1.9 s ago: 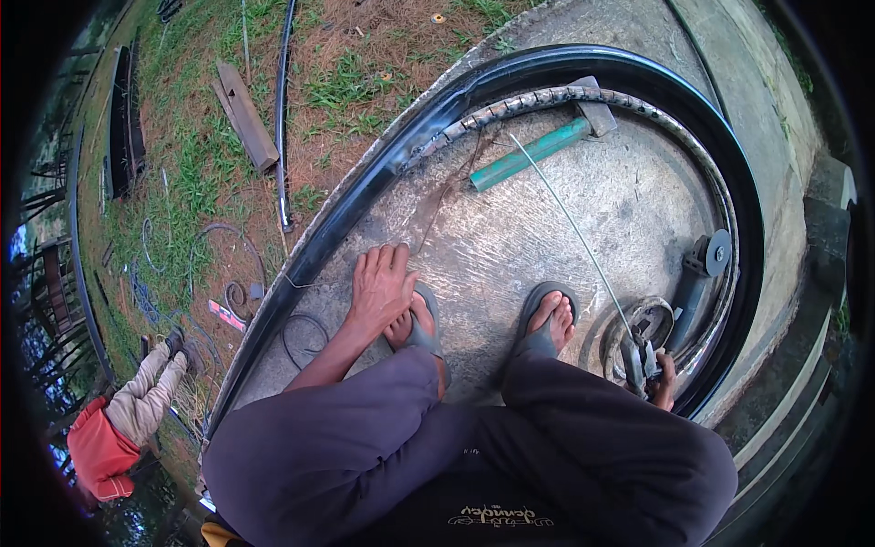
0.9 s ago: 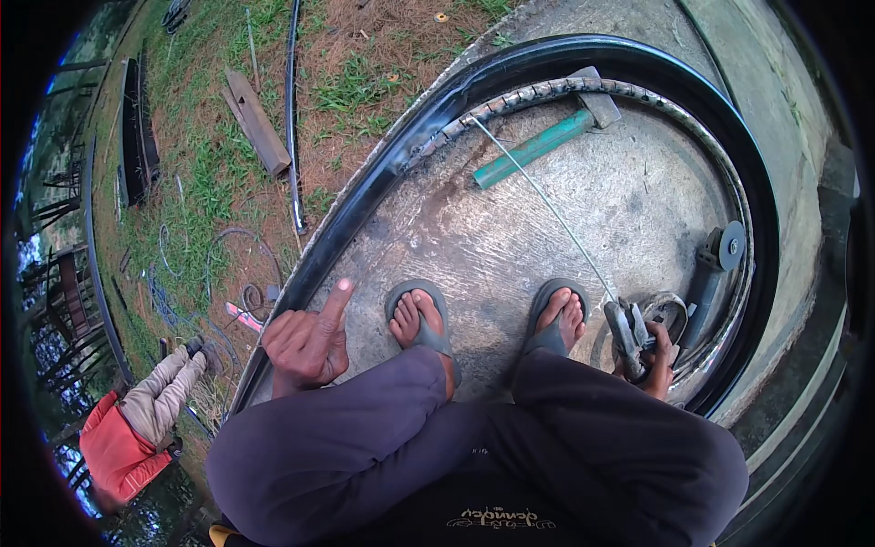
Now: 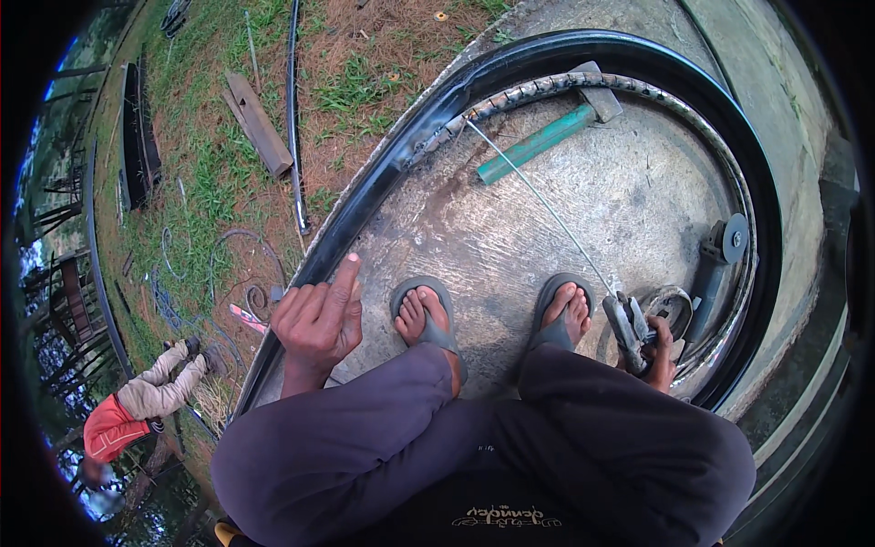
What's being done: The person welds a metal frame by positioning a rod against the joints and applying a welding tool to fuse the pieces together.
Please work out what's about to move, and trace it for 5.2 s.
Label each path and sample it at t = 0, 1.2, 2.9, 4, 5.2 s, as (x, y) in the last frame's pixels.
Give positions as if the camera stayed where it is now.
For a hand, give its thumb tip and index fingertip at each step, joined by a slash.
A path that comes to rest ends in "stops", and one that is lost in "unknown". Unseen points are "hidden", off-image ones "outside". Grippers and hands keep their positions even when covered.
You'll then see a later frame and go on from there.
welding electrode holder with electrode: (626, 328) (644, 332) (624, 319) stops
thin bent filler wire: (396, 185) (379, 170) (393, 173) stops
left hand: (350, 284)/(352, 254) (301, 265)/(300, 240) (339, 278)/(345, 242) (338, 274)/(344, 239) (331, 272)/(341, 239)

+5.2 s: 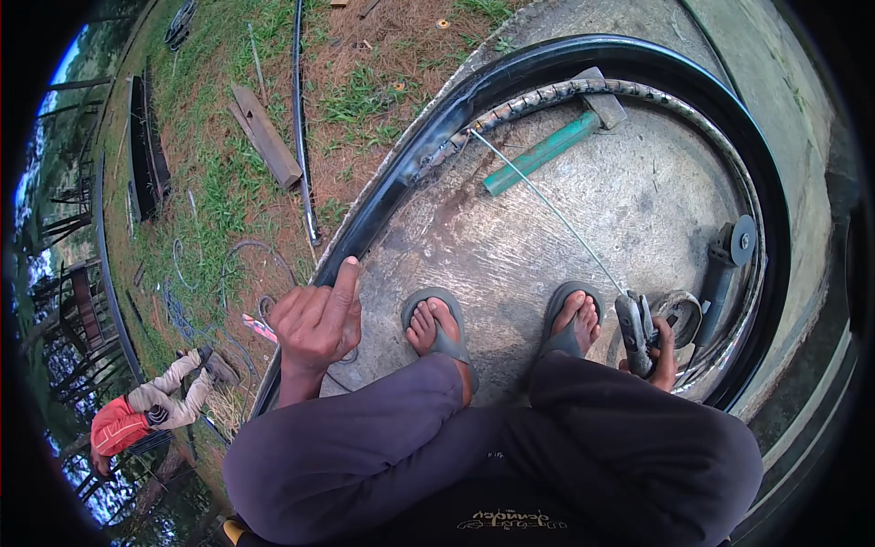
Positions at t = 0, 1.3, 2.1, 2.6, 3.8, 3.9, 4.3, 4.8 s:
welding electrode holder with electrode: (634, 330) (636, 332) (635, 331) (634, 332) (652, 341) (647, 339) (632, 340) (629, 339)
thin bent filler wire: (399, 189) (400, 202) (399, 200) (395, 201) (383, 105) (379, 108) stops
left hand: (342, 288)/(351, 257) (336, 277)/(343, 249) (336, 272)/(342, 246) (334, 277)/(339, 250) (286, 114)/(295, 124) (281, 120)/(289, 131) (283, 125)/(291, 136) (284, 127)/(292, 138)
right hand: (631, 362)/(655, 318) (641, 357)/(660, 317) (638, 358)/(661, 316) (631, 368)/(655, 321) (655, 342)/(655, 340) (650, 340)/(653, 335) (632, 355)/(655, 331) (628, 357)/(653, 327)

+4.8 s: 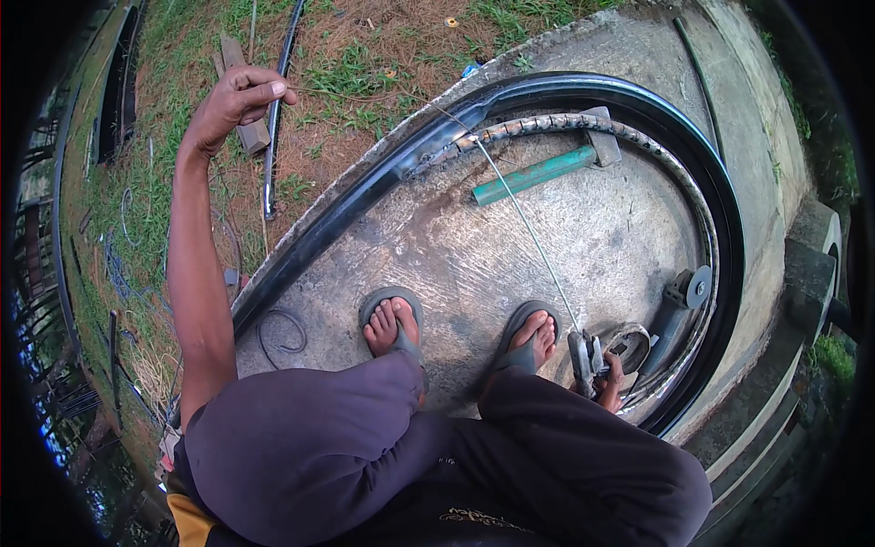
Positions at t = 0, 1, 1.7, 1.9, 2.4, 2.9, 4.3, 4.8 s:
thin bent filler wire: (387, 98) (386, 103) (381, 109) (381, 110) (360, 130) stops
left hand: (286, 87)/(290, 102) (284, 90)/(284, 105) (272, 100)/(275, 114) (278, 100)/(280, 113) (241, 131)/(245, 143) (251, 132)/(256, 143) (256, 125)/(258, 138) (254, 125)/(257, 137)

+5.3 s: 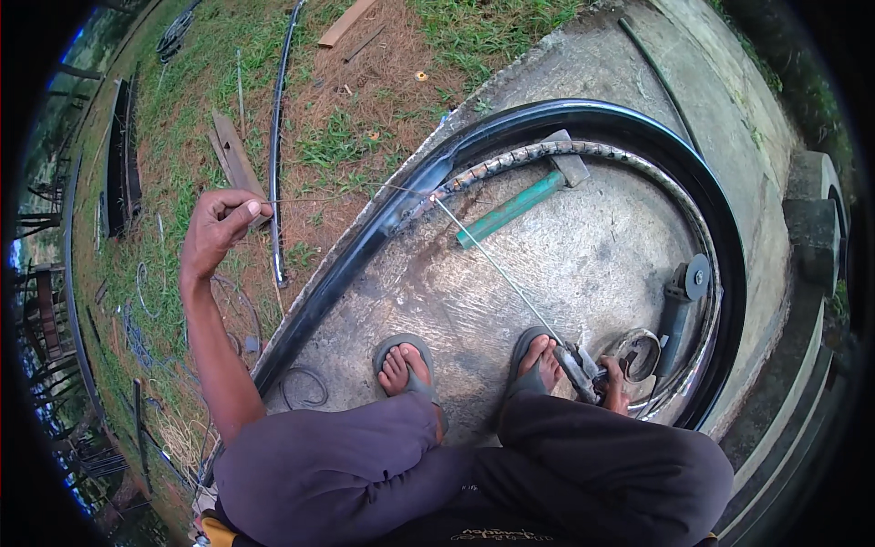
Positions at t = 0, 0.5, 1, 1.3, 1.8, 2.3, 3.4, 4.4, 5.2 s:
welding electrode holder with electrode: (580, 371) (578, 370) (596, 367) stops
thin bent filler wire: (351, 193) (348, 191) (361, 178) (384, 166) (395, 165) (396, 164) (399, 163) (414, 158) (418, 158)
left hand: (261, 203)/(266, 213) (262, 200)/(267, 210) (261, 188)/(266, 199) (299, 169)/(301, 182) (310, 169)/(312, 180) (312, 167)/(314, 176) (313, 167)/(314, 178) (332, 159)/(333, 170) (332, 159)/(333, 170)

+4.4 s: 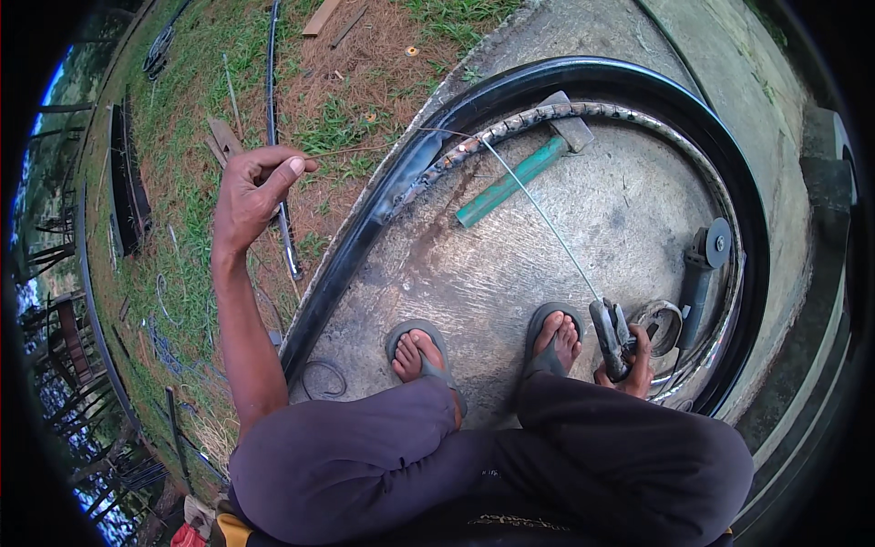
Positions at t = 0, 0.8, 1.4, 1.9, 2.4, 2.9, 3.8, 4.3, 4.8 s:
thin bent filler wire: (390, 144) (393, 144) (391, 144) (402, 129) (407, 133) stops
left hand: (302, 162)/(308, 171) (303, 162)/(308, 170) (305, 160)/(310, 170) (305, 149)/(312, 156) (321, 147)/(325, 155) stops

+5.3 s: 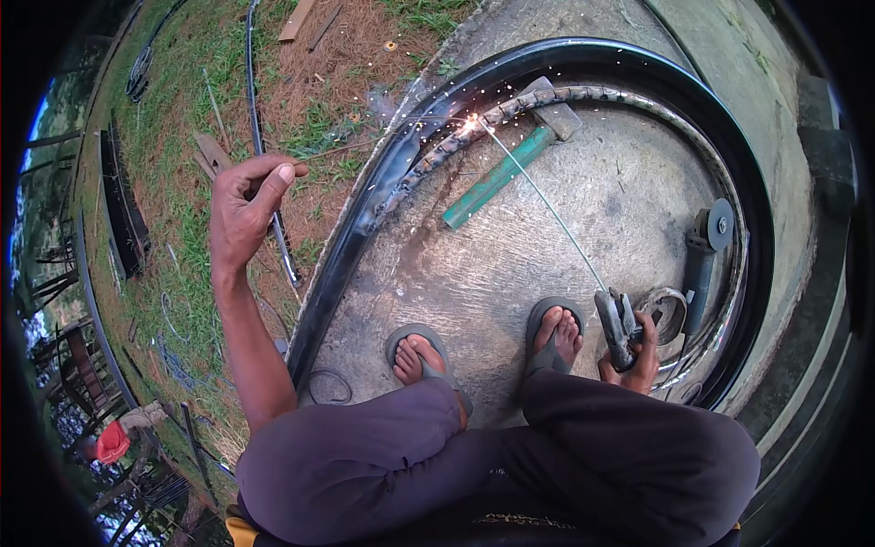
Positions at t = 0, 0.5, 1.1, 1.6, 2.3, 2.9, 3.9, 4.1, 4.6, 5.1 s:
thin bent filler wire: (380, 141) (385, 139) (396, 121) (402, 131) (401, 131) (405, 131) (407, 131) (405, 131) (410, 130) (405, 118)
left hand: (294, 167)/(301, 173) (299, 166)/(306, 172) (308, 150)/(315, 156) (319, 157)/(326, 162) (320, 155)/(326, 161) (322, 155)/(328, 160) (324, 157)/(331, 162) (326, 156)/(332, 161) (327, 156)/(334, 160) (319, 150)/(327, 154)

